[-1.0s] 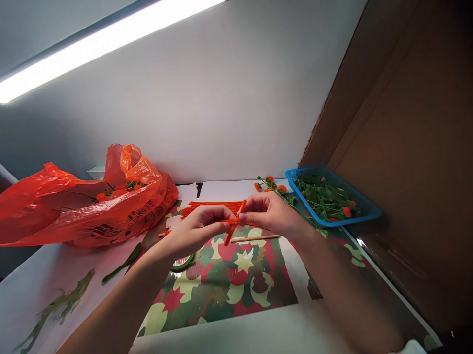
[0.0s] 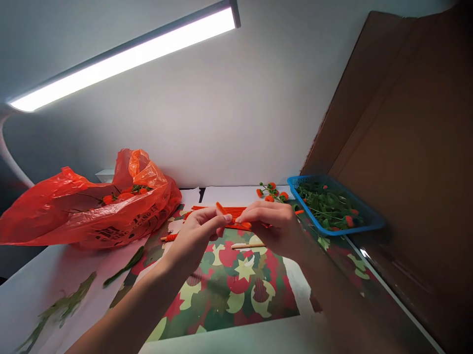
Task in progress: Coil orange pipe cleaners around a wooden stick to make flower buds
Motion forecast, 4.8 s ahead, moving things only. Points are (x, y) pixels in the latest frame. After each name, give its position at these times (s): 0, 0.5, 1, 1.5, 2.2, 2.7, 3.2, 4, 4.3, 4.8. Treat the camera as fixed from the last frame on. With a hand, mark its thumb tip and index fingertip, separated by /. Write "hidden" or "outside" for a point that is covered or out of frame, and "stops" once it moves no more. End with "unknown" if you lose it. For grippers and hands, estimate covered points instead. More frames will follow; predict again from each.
orange pipe cleaner strand: (234, 222) (237, 225) (238, 220) (238, 218) (241, 233) (238, 217) (241, 222) (237, 224) (238, 222) (234, 221)
left hand: (231, 215)/(219, 232) (231, 223)/(228, 235) (233, 220)/(227, 235) (228, 221)/(232, 220) (232, 235)/(234, 240) (229, 217)/(222, 233) (230, 227)/(236, 227) (229, 221)/(221, 234) (229, 223)/(221, 237) (222, 221)/(214, 205)
right hand: (247, 221)/(237, 229) (244, 233)/(242, 231) (252, 221)/(244, 230) (249, 216)/(248, 224) (252, 228)/(252, 231) (254, 214)/(250, 223) (246, 221)/(243, 214) (253, 234)/(249, 234) (252, 220)/(250, 223) (251, 221)/(248, 224)

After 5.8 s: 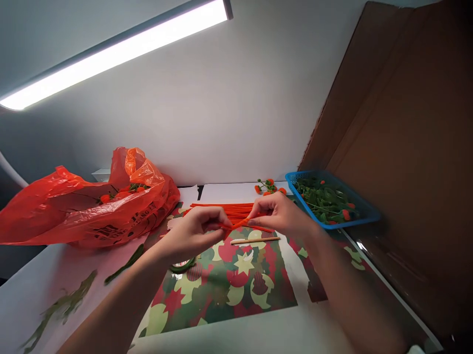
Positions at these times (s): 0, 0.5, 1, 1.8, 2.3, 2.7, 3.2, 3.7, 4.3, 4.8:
orange pipe cleaner strand: (236, 225) (234, 209) (237, 220) (236, 214) (229, 217) (231, 212) (233, 217) stops
left hand: (228, 231)/(225, 235) (226, 206)/(208, 222) (229, 224)/(225, 229) (226, 218)/(219, 230) (217, 208)/(203, 227) (217, 208)/(203, 226) (218, 215)/(210, 225) (215, 214)/(204, 227) (220, 210)/(204, 226) (221, 213)/(216, 203)
right hand: (247, 223)/(252, 225) (249, 210)/(248, 215) (247, 212)/(245, 212) (254, 208)/(255, 210) (250, 232)/(250, 236) (251, 221)/(250, 225) (248, 220)/(244, 225) (247, 221)/(243, 226) (246, 214)/(246, 219) (246, 213)/(250, 219)

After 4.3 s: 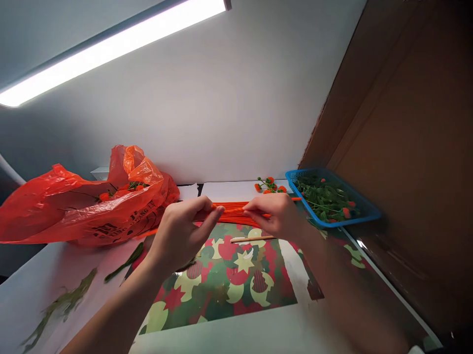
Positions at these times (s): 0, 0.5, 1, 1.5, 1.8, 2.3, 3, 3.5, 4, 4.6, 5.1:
orange pipe cleaner strand: (234, 211) (233, 214) (238, 214) (235, 216) (238, 217) (231, 206) (239, 215) (243, 220) (241, 216) stops
left hand: (219, 209)/(203, 224) (220, 212)/(216, 201) (222, 214)/(220, 217) (222, 223)/(220, 228) (226, 225)/(226, 225) (219, 203)/(203, 219) (224, 221)/(229, 222) (231, 225)/(233, 230) (228, 216)/(212, 234) (223, 216)/(221, 219) (224, 218)/(221, 222)
right hand: (246, 212)/(246, 217) (246, 211)/(250, 217) (252, 210)/(255, 218) (246, 207)/(249, 216) (246, 212)/(253, 222) (245, 208)/(247, 215) (246, 211)/(253, 218) (250, 214)/(258, 220) (262, 213)/(260, 217) (255, 213)/(255, 222) (252, 223)/(253, 226)

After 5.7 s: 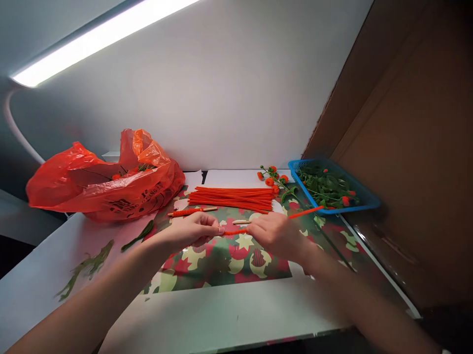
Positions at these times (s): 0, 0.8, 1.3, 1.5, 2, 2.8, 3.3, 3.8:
orange pipe cleaner strand: (234, 232) (240, 243) (241, 242) (239, 246) (238, 250) (241, 245) (238, 243) (236, 240)
left hand: (230, 230)/(213, 237) (219, 245)/(232, 244) (230, 244)/(226, 253) (232, 248)/(223, 262) (226, 252)/(227, 262) (222, 251)/(231, 249) (223, 244)/(218, 252) (220, 241)/(221, 241)
right hand: (253, 228)/(256, 237) (249, 242)/(254, 249) (256, 238)/(257, 244) (257, 238)/(252, 242) (257, 239)/(252, 244) (258, 238)/(255, 246) stops

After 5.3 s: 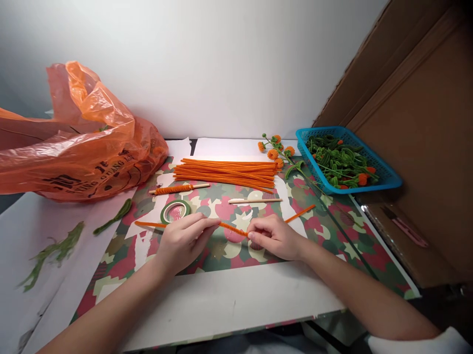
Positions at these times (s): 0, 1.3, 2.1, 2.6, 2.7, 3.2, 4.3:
orange pipe cleaner strand: (234, 229) (237, 236) (239, 243) (235, 228) (233, 227) (233, 227) (238, 232)
left hand: (213, 226)/(219, 226) (208, 237)/(226, 234) (214, 245)/(230, 243) (212, 229)/(219, 231) (212, 228)/(217, 231) (217, 226)/(214, 238) (211, 234)/(221, 234)
right hand: (251, 234)/(255, 243) (254, 242)/(263, 246) (254, 252)/(263, 254) (248, 230)/(253, 238) (248, 229)/(252, 238) (253, 227)/(254, 235) (252, 232)/(259, 244)

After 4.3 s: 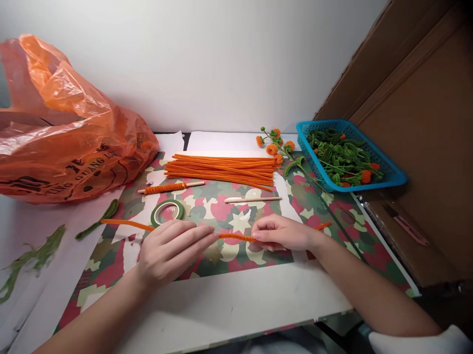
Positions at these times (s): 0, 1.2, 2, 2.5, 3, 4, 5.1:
orange pipe cleaner strand: (236, 236) (233, 237) (233, 237) (232, 232) (232, 233) (227, 298) (237, 255)
left hand: (205, 239)/(216, 239) (210, 238)/(218, 241) (219, 235)/(213, 245) (213, 236)/(218, 236) (214, 237)/(216, 239) (200, 306)/(202, 312) (166, 266)/(155, 277)
right hand: (251, 235)/(258, 247) (246, 240)/(258, 252) (245, 245)/(263, 248) (251, 232)/(260, 246) (249, 234)/(259, 246) (249, 310)/(269, 289) (306, 252)/(311, 258)

